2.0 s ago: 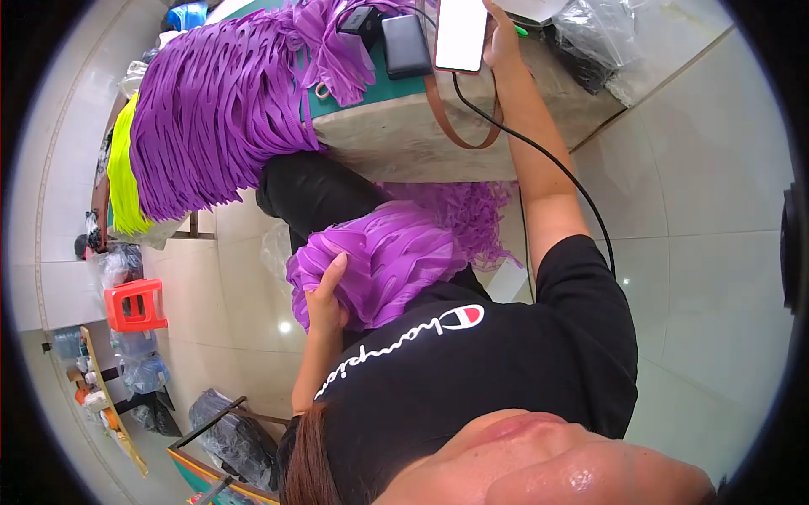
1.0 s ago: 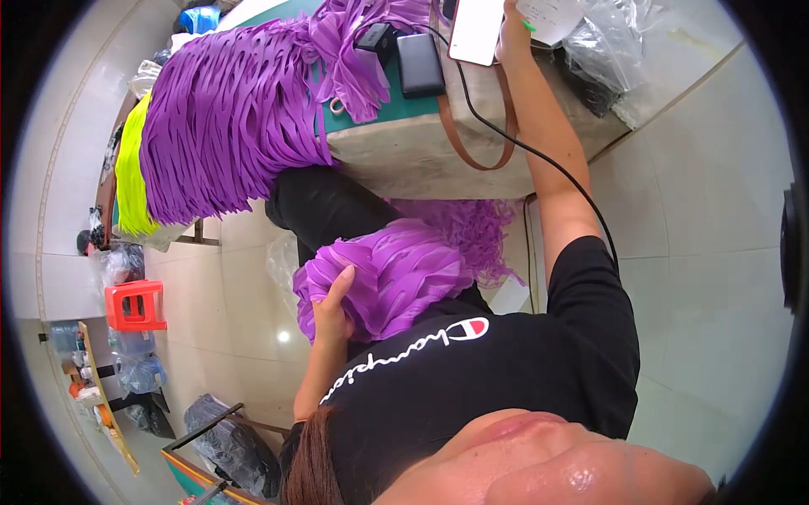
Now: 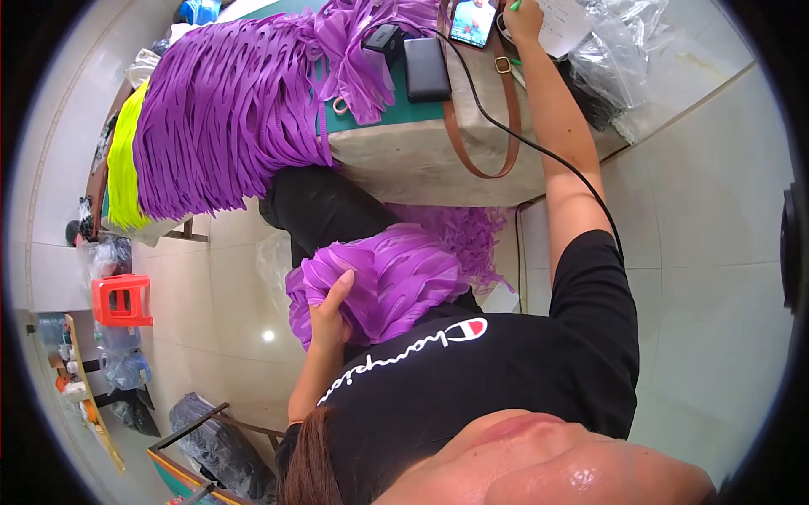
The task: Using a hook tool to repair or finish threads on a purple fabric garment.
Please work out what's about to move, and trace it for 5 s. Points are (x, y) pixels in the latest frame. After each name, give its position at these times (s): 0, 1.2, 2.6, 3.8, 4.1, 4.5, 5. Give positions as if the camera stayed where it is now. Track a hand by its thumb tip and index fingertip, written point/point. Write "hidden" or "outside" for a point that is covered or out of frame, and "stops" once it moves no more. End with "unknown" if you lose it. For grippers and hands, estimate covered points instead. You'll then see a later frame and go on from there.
bundle of slitted purple fabric: (379, 282) (341, 292) (342, 302) (358, 289) (359, 284) (342, 279) (351, 286)
green-handled hook tool: (516, 5) (454, 245) (393, 252) (404, 252) (484, 197) (556, 198) (427, 250)
left hand: (349, 274)/(346, 254) (321, 279)/(309, 250) (334, 280)/(325, 259) (327, 273)/(323, 255) (297, 266)/(291, 249) (269, 265)/(265, 251) (314, 281)/(314, 257)
right hand: outside (416, 239)/(418, 237) (353, 250)/(353, 246) (370, 236)/(376, 234) (457, 174)/(444, 177) (538, 188)/(530, 187) (396, 245)/(387, 239)

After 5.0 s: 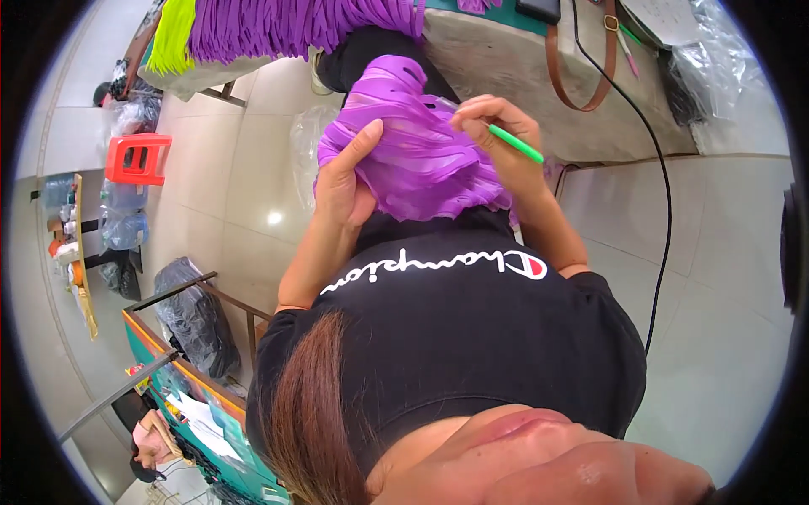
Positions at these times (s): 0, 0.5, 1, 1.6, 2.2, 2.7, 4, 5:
bundle of slitted purple fabric: (411, 145) (390, 154) (391, 153) (401, 155) (390, 155) (396, 150) stops
green-handled hook tool: (503, 136) (463, 128) (447, 157) (463, 123) (471, 116) (481, 106) (456, 133) (483, 130)
left hand: (374, 125)/(380, 105) (375, 131)/(383, 116) (373, 134)/(373, 118) (380, 133)/(377, 115) (388, 133)/(383, 114) (395, 137)/(391, 123) (390, 133)/(354, 94) (394, 135)/(363, 98)
right hand: (474, 119)/(465, 112) (426, 130)/(424, 125) (411, 138)/(416, 133) (423, 123)/(423, 120) (435, 112)/(430, 111) (447, 93)/(446, 92) (431, 114)/(428, 109) (451, 101)/(452, 100)

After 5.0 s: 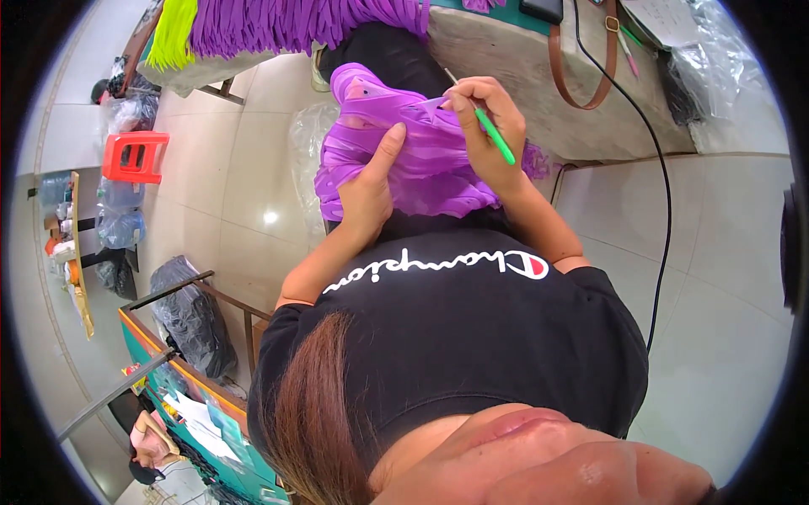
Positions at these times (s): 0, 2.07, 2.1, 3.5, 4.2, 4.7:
bundle of slitted purple fabric: (404, 145) (407, 141) (407, 141) (405, 147) (417, 155) (425, 154)
green-handled hook tool: (488, 126) (514, 116) (514, 115) (494, 126) (468, 142) (485, 137)
left hand: (400, 129)/(369, 92) (417, 127)/(411, 106) (417, 128)/(411, 106) (409, 122)/(416, 106) (415, 123)/(413, 106) (399, 136)/(410, 120)
right hand: (457, 97)/(458, 96) (452, 109)/(486, 111) (456, 105)/(488, 109) (445, 98)/(476, 113) (436, 114)/(459, 122) (439, 114)/(472, 120)

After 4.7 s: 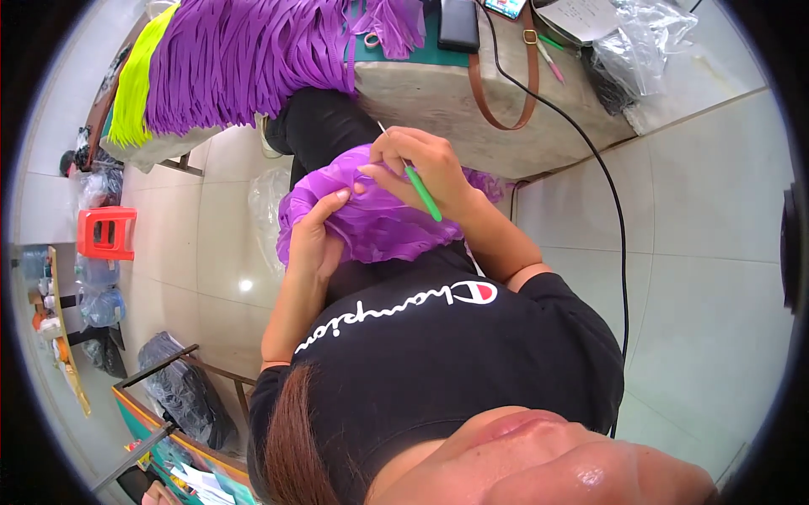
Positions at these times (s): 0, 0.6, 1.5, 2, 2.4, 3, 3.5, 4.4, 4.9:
bundle of slitted purple fabric: (367, 208) (348, 213) (357, 220) (347, 217) (351, 214) (374, 211) (372, 212) (369, 214) (362, 216)
green-handled hook tool: (416, 182) (417, 156) (408, 175) (411, 169) (422, 172) (562, 141) (510, 47) stops
small bunch of light purple fabric strips: (394, 25) (394, 25) (394, 25) (394, 25) (394, 25) (394, 25) (394, 25) (398, 13) (377, 14)
left hand: (341, 196)/(350, 179) (354, 185)/(350, 169) (357, 197)/(351, 185) (347, 183)/(343, 173) (342, 181)/(340, 171) (344, 190)/(339, 179) stops
right hand: (372, 170)/(400, 169) (371, 162)/(401, 160) (364, 160)/(394, 167) (369, 152)/(402, 161) (382, 150)/(404, 159) (563, 111)/(557, 96) (508, 39)/(510, 35) (383, 44)/(387, 32) (399, 20)/(401, 15)

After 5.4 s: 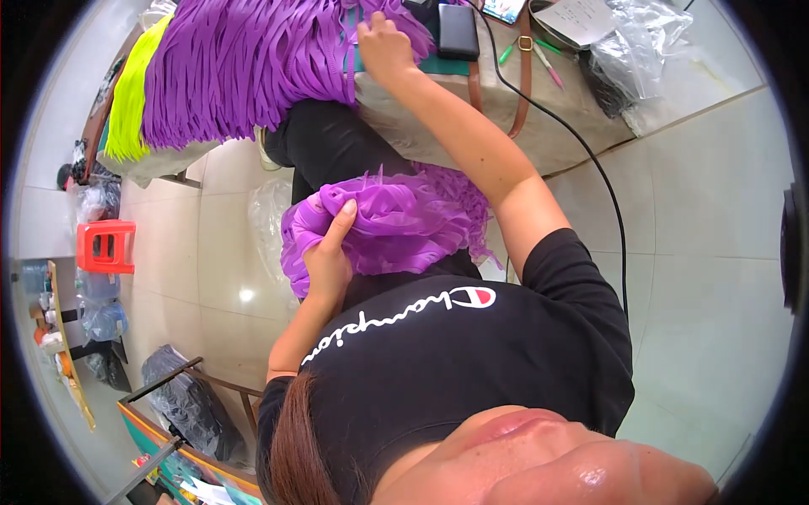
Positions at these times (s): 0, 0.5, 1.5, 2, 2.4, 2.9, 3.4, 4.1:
small pink-handled scissors: (385, 63) (397, 79) (402, 195) (397, 195) (402, 192) (404, 192) (432, 182) (371, 35)
right hand: (364, 44)/(381, 33) (396, 79)/(407, 76) (446, 192)/(428, 166) (451, 186)/(425, 165) (456, 180)/(429, 161) (450, 181)/(424, 164) (450, 176)/(433, 147) (370, 45)/(379, 42)

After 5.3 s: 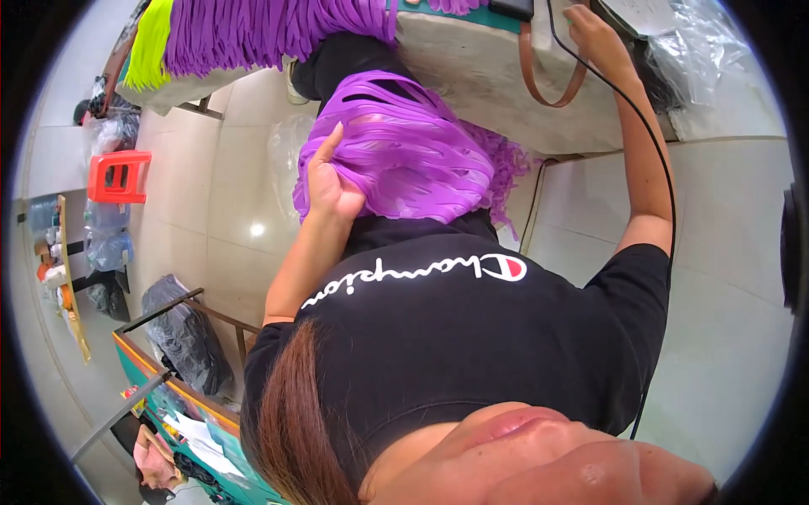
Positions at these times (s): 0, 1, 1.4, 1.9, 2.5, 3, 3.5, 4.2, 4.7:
bundle of slitted purple fabric: (396, 154) (405, 160) (386, 158) (378, 162) (379, 161) (377, 162) (384, 157) (403, 150) (396, 146)
green-handled hook tool: hidden (490, 129) (449, 111) (442, 123) (427, 138) (418, 159) (510, 115) (540, 144) (520, 131)
left hand: (336, 122)/(359, 111) (362, 138)/(369, 124) (377, 137)/(383, 122) (382, 141)/(382, 123) (372, 135)/(376, 118) (377, 139)/(380, 122) (353, 128)/(372, 112) (322, 128)/(332, 112) (372, 111)/(376, 92)
right hand: (576, 27)/(574, 20) (499, 103)/(487, 137) (418, 115)/(417, 117) (412, 121)/(412, 119) (404, 118)/(400, 112) (394, 130)/(385, 119) (492, 103)/(481, 93) (530, 136)/(531, 134) (489, 103)/(474, 84)

